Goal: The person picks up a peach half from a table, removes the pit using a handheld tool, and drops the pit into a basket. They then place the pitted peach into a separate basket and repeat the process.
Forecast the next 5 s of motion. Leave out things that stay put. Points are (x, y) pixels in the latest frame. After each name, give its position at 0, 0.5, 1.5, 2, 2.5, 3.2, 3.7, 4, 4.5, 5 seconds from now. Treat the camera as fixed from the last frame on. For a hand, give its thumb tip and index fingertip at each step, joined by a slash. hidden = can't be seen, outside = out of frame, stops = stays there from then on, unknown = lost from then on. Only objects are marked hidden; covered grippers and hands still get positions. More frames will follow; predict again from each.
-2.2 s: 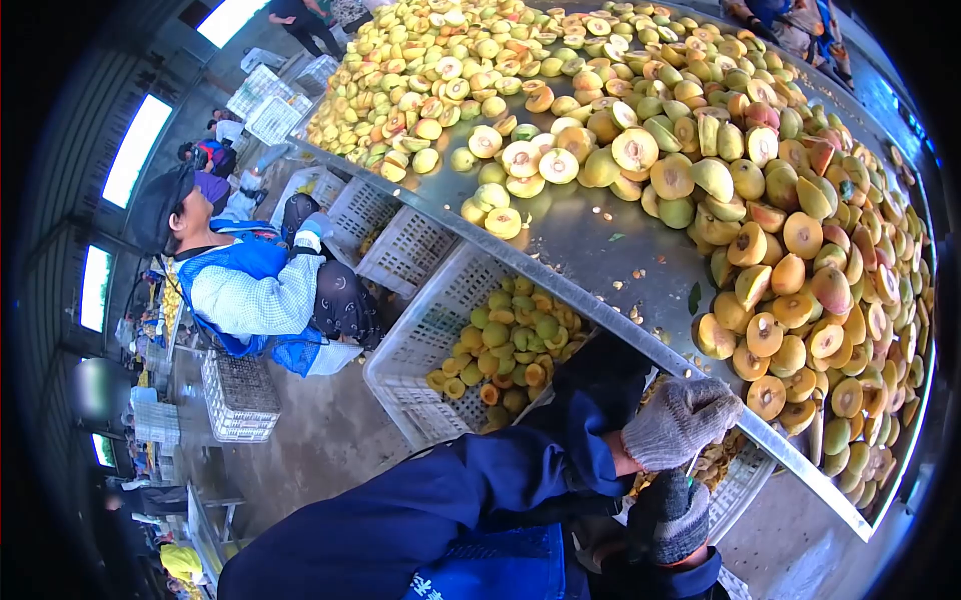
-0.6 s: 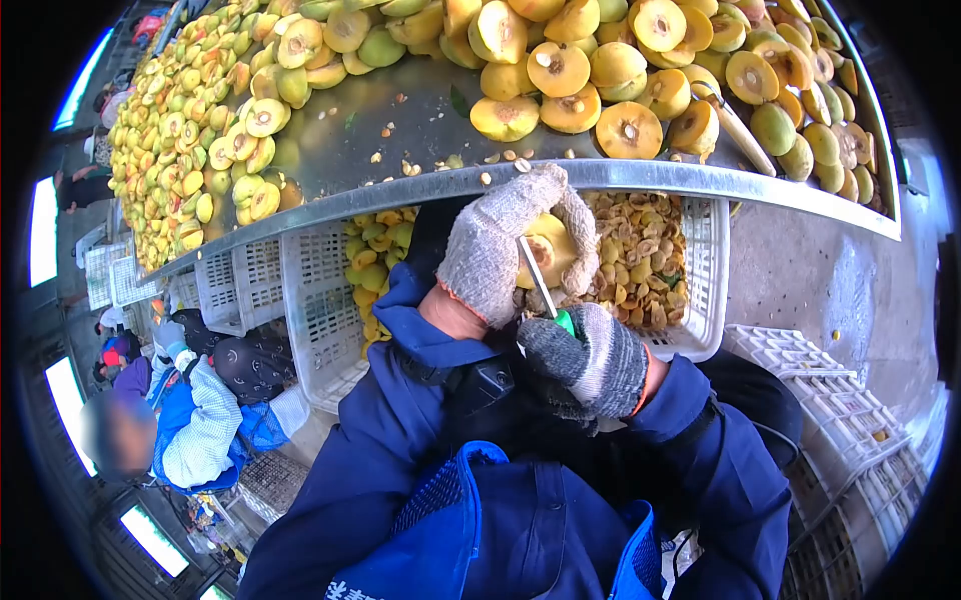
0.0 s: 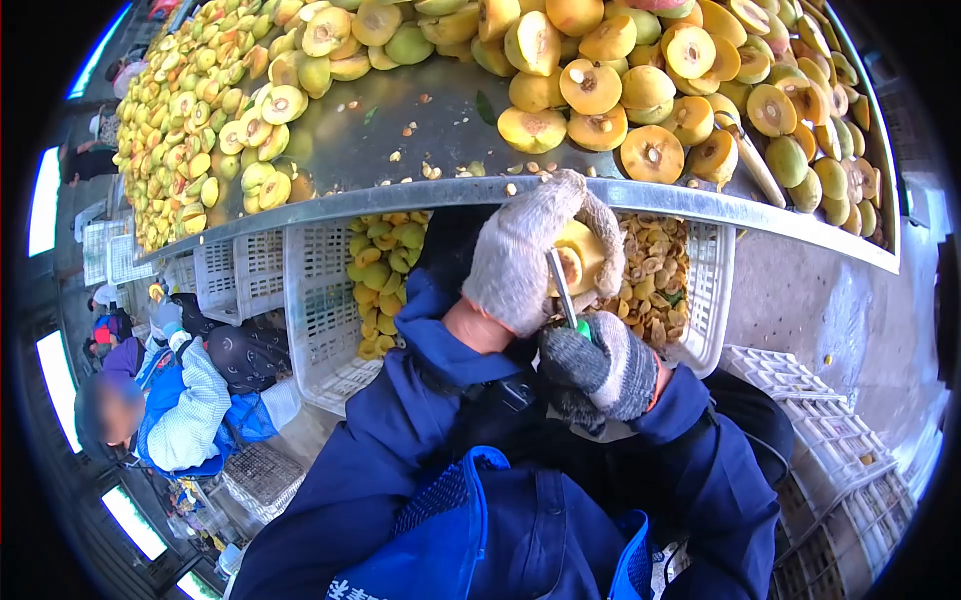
green-handled pitting knife: (575, 316) (631, 331) (874, 194) stops
wooden-handled loop pitting tool: (757, 165) (757, 165) (757, 165) (757, 165) (858, 156) (906, 198) (912, 222) (900, 188) (888, 174) (810, 106)
yellow peach half: (572, 258) (534, 225) hidden hidden hidden hidden hidden hidden hidden hidden
left hand: (544, 178)/(599, 226) (496, 161)/(560, 182) (335, 314)/(333, 309) (371, 324)/(361, 316) (369, 257)/(366, 261) (894, 223)/(888, 196) (882, 225)/(876, 204) (874, 224)/(866, 200) (831, 215)/(830, 201) (750, 187)/(759, 184)
right hand: (546, 343)/(555, 392) (602, 357)/(605, 369) (796, 163)/(813, 168) (783, 180)/(807, 168) (846, 175)/(851, 164) (893, 200)/(895, 203) (899, 222)/(894, 223) (890, 187)/(892, 194) (881, 181)/(883, 178) (810, 116)/(809, 104)

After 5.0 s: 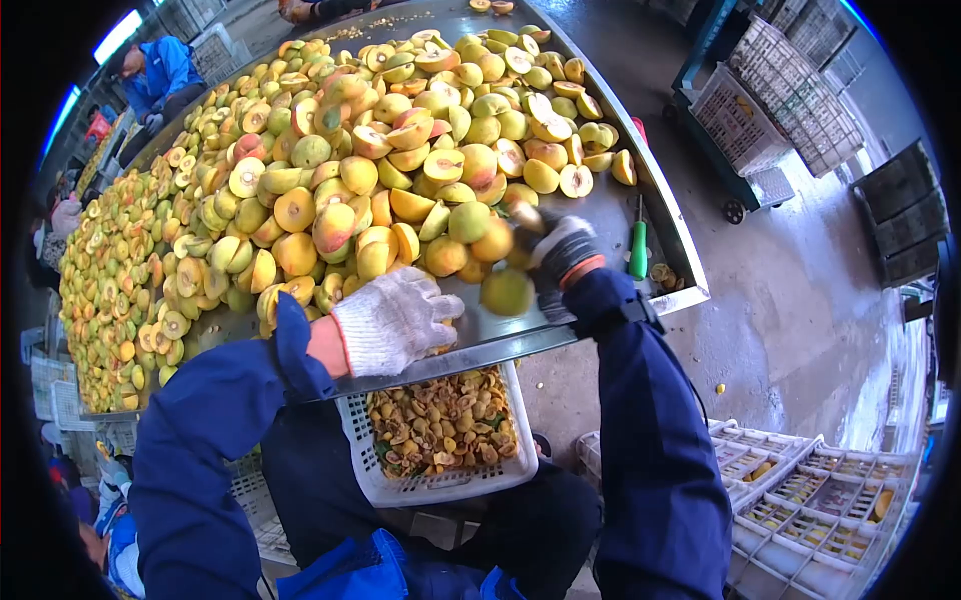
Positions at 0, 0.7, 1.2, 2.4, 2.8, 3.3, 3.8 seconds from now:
wooden-handled loop pitting tool: (527, 219) (478, 197) (409, 213) (398, 399) (399, 407) (321, 415) (242, 418)
yellow peach half: hidden (173, 447) hidden (356, 386) (352, 412) (371, 503) (371, 518)
left hand: (432, 346)/(444, 339) (150, 463)/(149, 435) (228, 557)/(222, 535) (341, 387)/(353, 357) (314, 385)/(338, 395) (392, 505)/(422, 472) (398, 517)/(418, 501)
right hand: (525, 230)/(532, 214) (466, 203)/(482, 199) (395, 227)/(409, 215) (371, 409)/(373, 393) (434, 381)/(380, 409) (281, 507)/(274, 565) (261, 430)/(237, 415)

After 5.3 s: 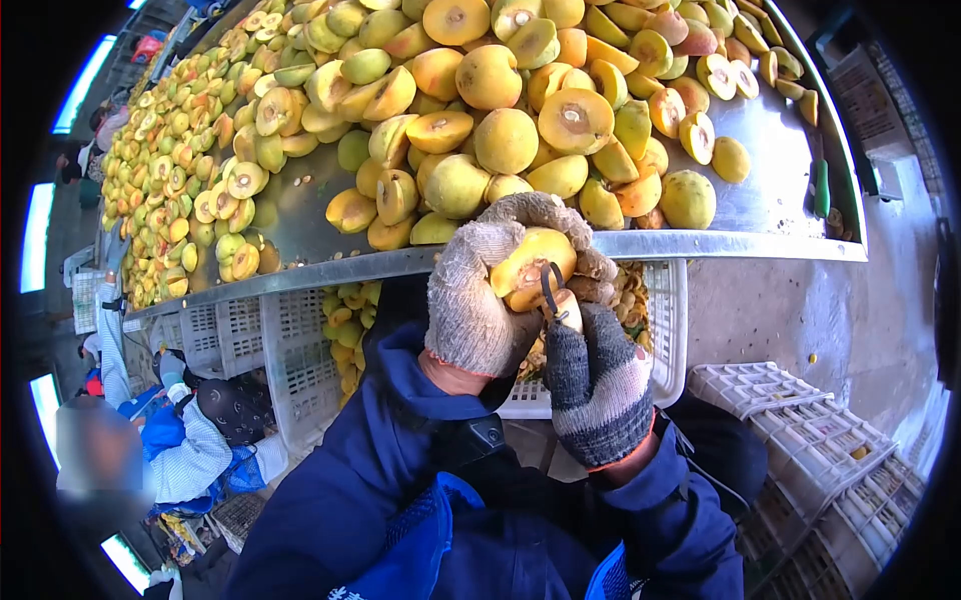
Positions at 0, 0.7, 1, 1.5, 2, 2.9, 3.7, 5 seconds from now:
wooden-handled loop pitting tool: (565, 307) (547, 310) (540, 312) (542, 311) (543, 317) (541, 333) (554, 363) (586, 341)
yellow peach half: (533, 265) (522, 278) (518, 281) (520, 280) (532, 284) (546, 310) (549, 306) hidden
left hand: (495, 225)/(553, 218) (468, 241)/(542, 226) (476, 249)/(542, 236) (505, 247)/(544, 237) (518, 258)/(531, 221) (561, 246)/(578, 291) (479, 261)/(534, 275) (353, 208)/(333, 181)
right hand: (561, 339)/(555, 313) (535, 332)/(542, 296) (530, 338)/(535, 306) (528, 338)/(533, 301) (532, 345)/(530, 325) (531, 363)/(534, 373) (572, 348)/(551, 415) (575, 365)/(590, 334)

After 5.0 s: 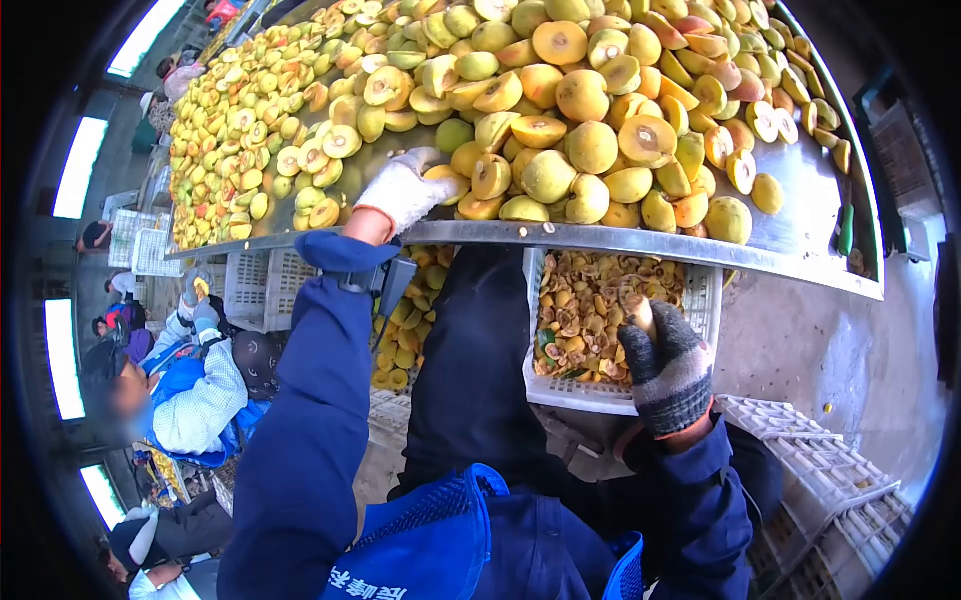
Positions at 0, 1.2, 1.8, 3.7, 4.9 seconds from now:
wooden-handled loop pitting tool: (640, 313) (574, 300) (576, 295) (602, 307) (643, 323)
yellow peach half: (444, 184) (561, 264) (565, 260) (562, 256) (553, 267)
left hand: (449, 182)/(432, 157) (527, 210)/(582, 231) (541, 212)/(588, 232) (539, 213)/(586, 223) (521, 222)/(570, 235)
right hand: (628, 332)/(643, 309) (568, 318)/(581, 307) (562, 320)/(569, 295) (605, 326)/(586, 346) (669, 317)/(631, 359)

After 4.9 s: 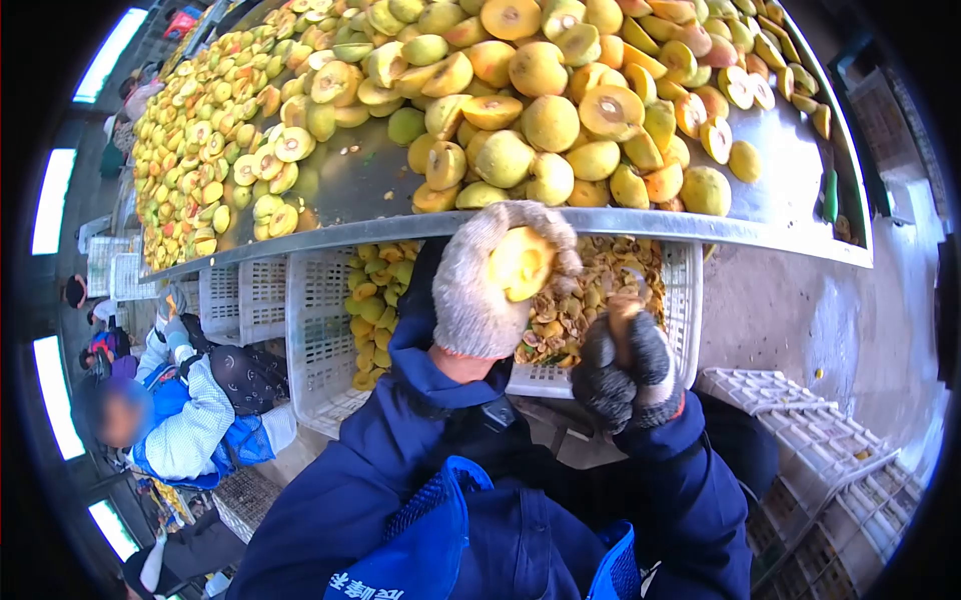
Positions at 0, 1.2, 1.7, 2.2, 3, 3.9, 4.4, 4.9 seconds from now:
wooden-handled loop pitting tool: (623, 315) (620, 265) (693, 272) (701, 288) (622, 291) (603, 290) (600, 283) (590, 277)
yellow peach half: (435, 196) (570, 266) (663, 271) (647, 276) (609, 260) (612, 262) (602, 256) (591, 254)
left hand: (480, 216)/(536, 225) (582, 278)/(575, 250) (655, 316)/(659, 275) (629, 247)/(649, 232) (594, 215)/(630, 234) (598, 230)/(619, 242) (582, 222)/(610, 234) (577, 215)/(602, 228)
right hand: (651, 306)/(612, 354) (591, 295)/(584, 294) (671, 288)/(651, 302) (661, 293)/(685, 264) (608, 313)/(616, 293) (588, 319)/(587, 301) (582, 309)/(581, 293) (569, 308)/(568, 291)

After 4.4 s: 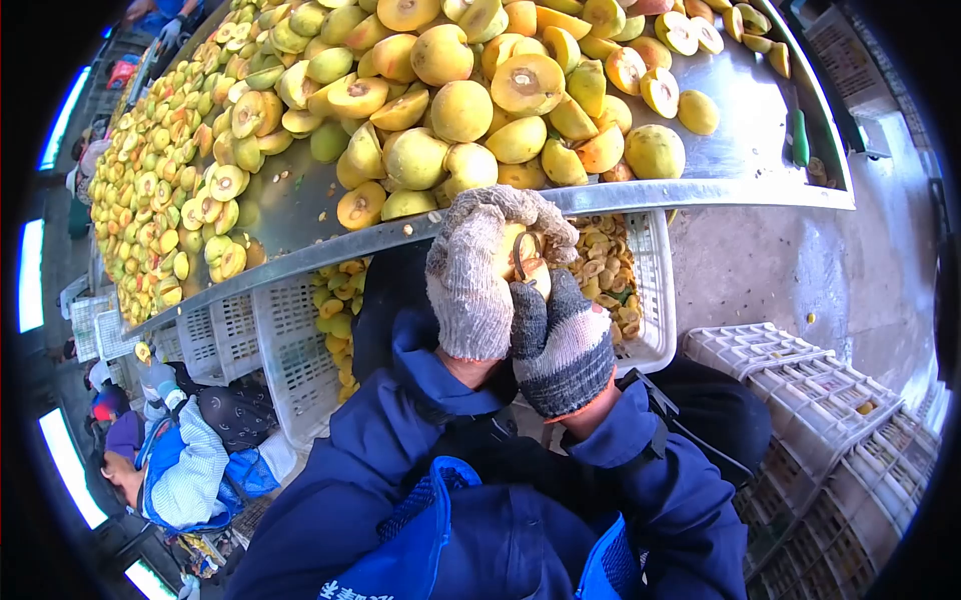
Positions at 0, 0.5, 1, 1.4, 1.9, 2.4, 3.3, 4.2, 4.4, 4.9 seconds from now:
wooden-handled loop pitting tool: (533, 273) (518, 269) (528, 282) (538, 285) (538, 309) (538, 335) (577, 292) (523, 288) (518, 290) (496, 300)
yellow peach half: (517, 249) (502, 250) (528, 254) (525, 259) (534, 277) (545, 298) hidden hidden hidden hidden
yellow peach half: (368, 150) (368, 150) (368, 150) (368, 150) (368, 150) (368, 150) (361, 150) (495, 261) (494, 265) (486, 266)
left hand: (491, 214)/(527, 220) (481, 208)/(514, 217) (526, 216)/(552, 234) (532, 267)/(544, 206) (575, 261)/(580, 254) (548, 263)/(574, 267) (366, 173)/(341, 135) (440, 212)/(522, 205) (446, 218)/(518, 216) (463, 230)/(509, 229)
right hand: (516, 306)/(514, 287) (500, 308)/(497, 289) (507, 304)/(512, 295) (537, 342)/(523, 300) (543, 349)/(527, 318) (541, 331)/(551, 392) (596, 281)/(561, 314) (510, 321)/(527, 300) (498, 323)/(516, 305) (487, 325)/(506, 299)

